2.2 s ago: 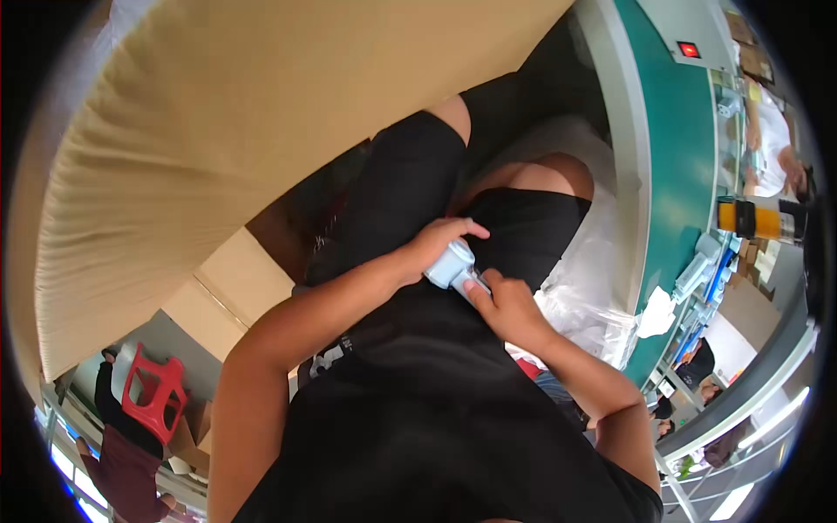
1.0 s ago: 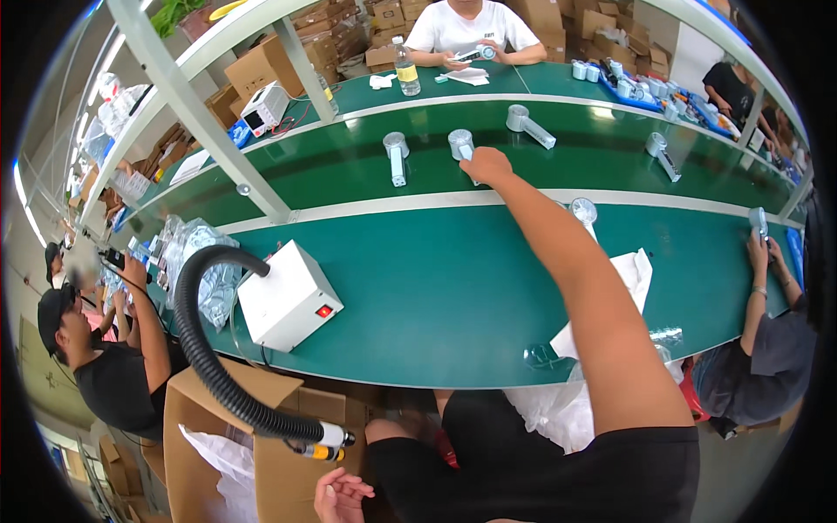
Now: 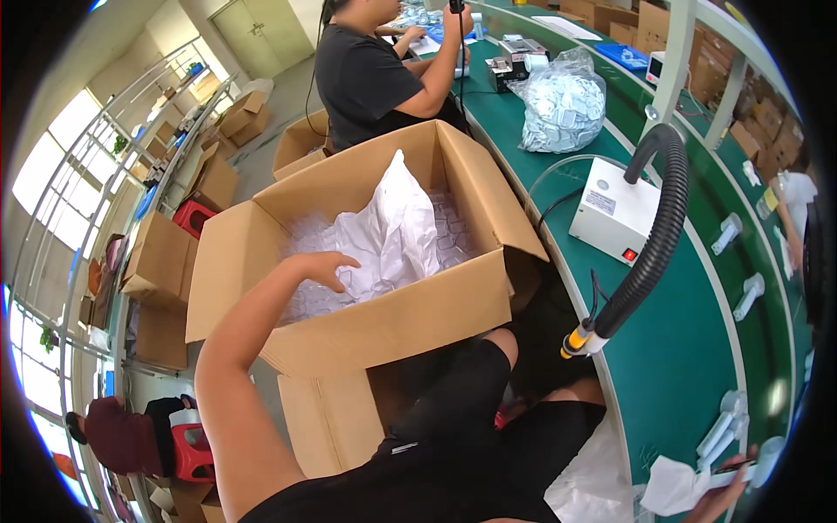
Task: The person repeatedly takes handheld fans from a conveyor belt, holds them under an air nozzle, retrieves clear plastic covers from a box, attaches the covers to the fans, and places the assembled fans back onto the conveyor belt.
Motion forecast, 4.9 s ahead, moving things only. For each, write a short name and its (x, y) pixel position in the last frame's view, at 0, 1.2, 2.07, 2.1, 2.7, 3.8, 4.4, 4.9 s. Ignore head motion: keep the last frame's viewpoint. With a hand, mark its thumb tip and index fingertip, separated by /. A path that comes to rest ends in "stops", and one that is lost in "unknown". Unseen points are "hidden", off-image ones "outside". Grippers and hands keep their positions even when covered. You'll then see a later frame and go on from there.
light blue handheld fan: (751, 468) (587, 358) (599, 411) (594, 411) (536, 435) (485, 447) (470, 436) (491, 453)
clear plastic cover: hidden (537, 346) (550, 421) (546, 419) hidden hidden hidden hidden
left hand: (344, 281)/(354, 264) (542, 365)/(550, 324) (544, 382)/(573, 389) (543, 374)/(573, 387) (524, 394)/(547, 404) (504, 412)/(500, 442) (492, 417)/(482, 438) (496, 407)/(503, 433)
right hand: (751, 462)/(756, 448) (567, 359)/(572, 351) (572, 430)/(578, 390) (564, 432)/(571, 391) (533, 463)/(540, 451) (484, 463)/(502, 467) (470, 455)/(489, 461) (505, 463)/(507, 455)

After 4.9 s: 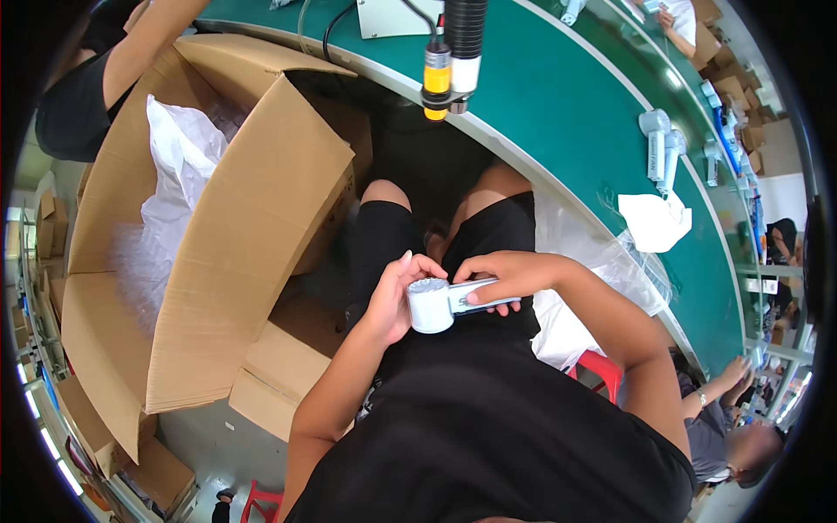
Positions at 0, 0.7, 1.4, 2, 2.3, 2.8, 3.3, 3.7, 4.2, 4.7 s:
light blue handheld fan: (449, 301) (445, 305) (410, 292) (608, 124) (620, 33) outside stops
light blue handheld fan: (672, 158) (672, 158) (672, 158) (672, 158) (672, 158) (672, 158) (665, 149) (656, 134) (651, 129) (449, 175)
clear plastic cover: hidden hidden hidden hidden hidden hidden hidden hidden (123, 246) (387, 251)
left hand: (407, 254)/(438, 274) (427, 256)/(451, 271) (399, 263)/(420, 269) (370, 233)/(395, 225) (406, 237)/(424, 232) (393, 254)/(406, 245) (219, 320)/(214, 299) (164, 273)/(163, 257) (123, 257)/(123, 253) (364, 262)/(373, 254)
right hand: (470, 300)/(462, 292) (456, 311)/(471, 306) (422, 307)/(451, 301) (624, 165)/(609, 150) (610, 44)/(619, 61) (609, 62)/(611, 59) (655, 160)/(668, 153) (643, 147)/(653, 145) (658, 150)/(668, 140) (434, 203)/(436, 183)

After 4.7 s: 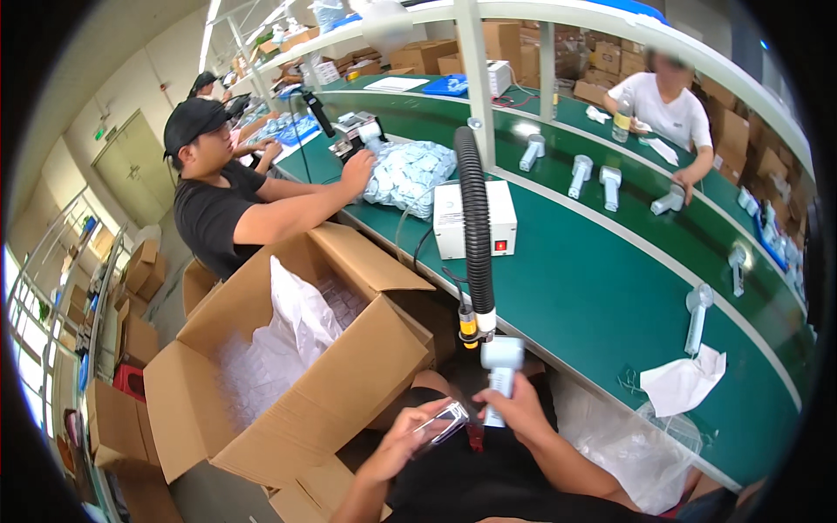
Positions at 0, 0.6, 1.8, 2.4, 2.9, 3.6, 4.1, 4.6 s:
light blue handheld fan: (501, 373) (542, 347) (478, 360) (528, 382) (543, 381) (514, 429) (488, 457) (482, 461)
clear plastic cover: (441, 424) (464, 412) (459, 410) (461, 399) (485, 401) hidden hidden hidden
left hand: (423, 428)/(431, 424) (460, 401)/(472, 402) (466, 413)/(457, 399) (442, 389)/(458, 381) (454, 403)/(468, 397) (458, 408)/(489, 403) (456, 423)/(495, 435) (443, 427)/(498, 437)
right hand: (486, 393)/(491, 378) (524, 368)/(531, 351) (467, 358)/(469, 346) (503, 398)/(515, 374) (516, 400)/(530, 369) (520, 453)/(514, 441) (501, 461)/(506, 471) (511, 478)/(506, 459)

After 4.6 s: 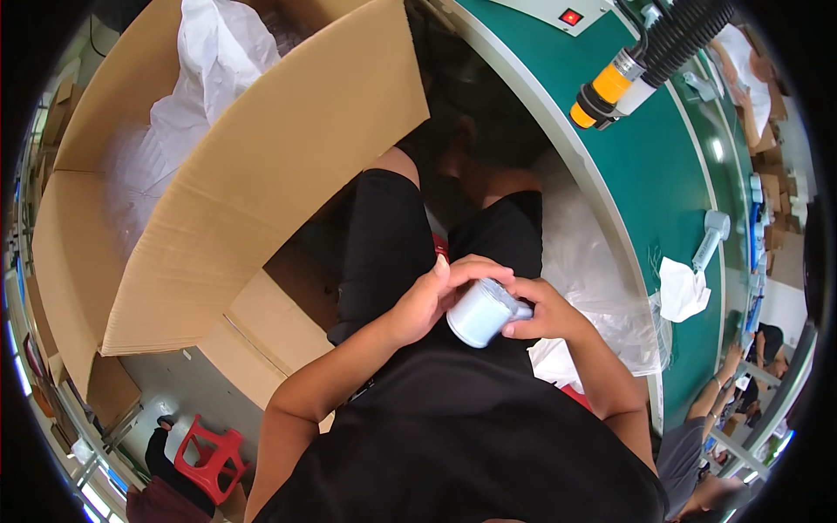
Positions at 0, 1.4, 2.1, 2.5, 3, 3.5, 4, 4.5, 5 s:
light blue handheld fan: (488, 312) (441, 280) (450, 273) (472, 302) (469, 302) (498, 292) (743, 123) (720, 89) (720, 89)
light blue handheld fan: (700, 86) (700, 86) (700, 86) (700, 86) (700, 86) (700, 86) (700, 86) (688, 54) (692, 68)
left hand: (436, 248)/(510, 276) (449, 247)/(456, 275) (449, 241)/(460, 261) (430, 240)/(446, 264) (432, 238)/(447, 268) (438, 226)/(470, 253) (419, 237)/(441, 250) (396, 244)/(415, 249) (166, 272)/(178, 275)
right hand: (502, 332)/(494, 300) (453, 306)/(476, 297) (458, 294)/(479, 283) (520, 325)/(492, 290) (520, 308)/(493, 293) (557, 311)/(537, 290) (706, 109)/(711, 114) (675, 49)/(681, 43) (687, 63)/(685, 64)

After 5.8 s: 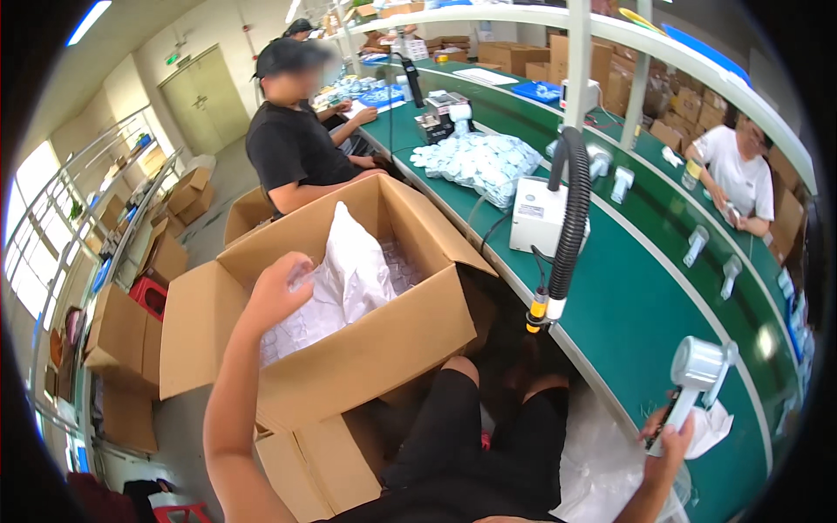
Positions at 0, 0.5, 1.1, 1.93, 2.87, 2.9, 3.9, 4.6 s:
light blue handheld fan: (689, 386) (549, 363) (591, 350) (587, 382) (541, 416) (535, 421) (470, 456) (481, 452)
clear plastic cover: (303, 278) (523, 367) (528, 349) (508, 405) hidden hidden hidden hidden
left hand: (309, 286)/(311, 268) (533, 379)/(532, 351) (540, 352)/(534, 330) (491, 406)/(496, 389) (489, 404)/(513, 395) (476, 389)/(508, 391) (486, 433)/(494, 451) (466, 422)/(476, 442)
right hand: (672, 424)/(672, 392) (532, 384)/(532, 376) (565, 371)/(571, 354) (556, 399)/(561, 378) (538, 438)/(536, 420) (539, 443)/(533, 428) (478, 468)/(498, 467) (518, 465)/(503, 447)

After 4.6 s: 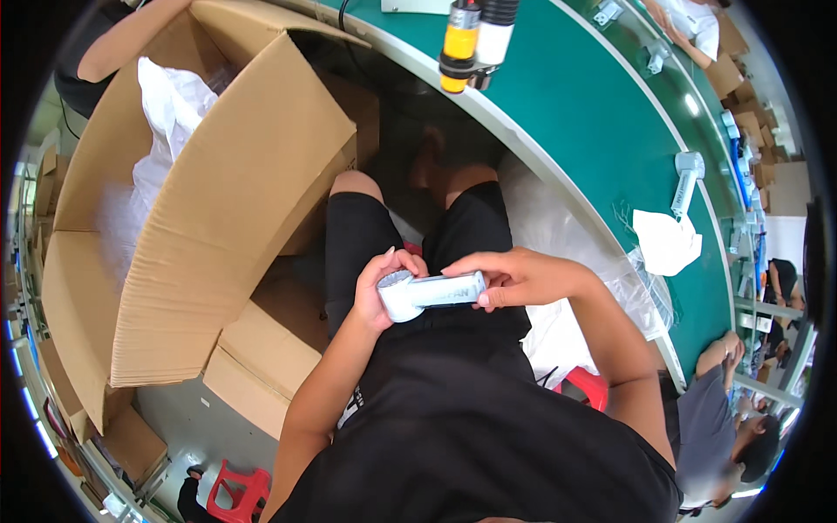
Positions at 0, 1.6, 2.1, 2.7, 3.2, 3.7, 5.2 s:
light blue handheld fan: (425, 293) (625, 5) (616, 2) stops
light blue handheld fan: (657, 56) (657, 56) (647, 30) (751, 172) (680, 221) (458, 85) (551, 183)
clear plastic cover: hidden hidden hidden hidden (73, 208) (381, 192) (428, 208)
left hand: (390, 249)/(412, 273) (347, 249)/(385, 246) (258, 305)/(325, 298) (137, 232)/(126, 237) (79, 213)/(74, 212) (400, 201)/(385, 162) (398, 194)/(422, 190)
right hand: (480, 300)/(450, 275) (606, 8)/(616, 23) (661, 44)/(662, 47) (740, 163)/(735, 133) (649, 240)/(646, 216) (412, 121)/(418, 104) (492, 217)/(497, 170)

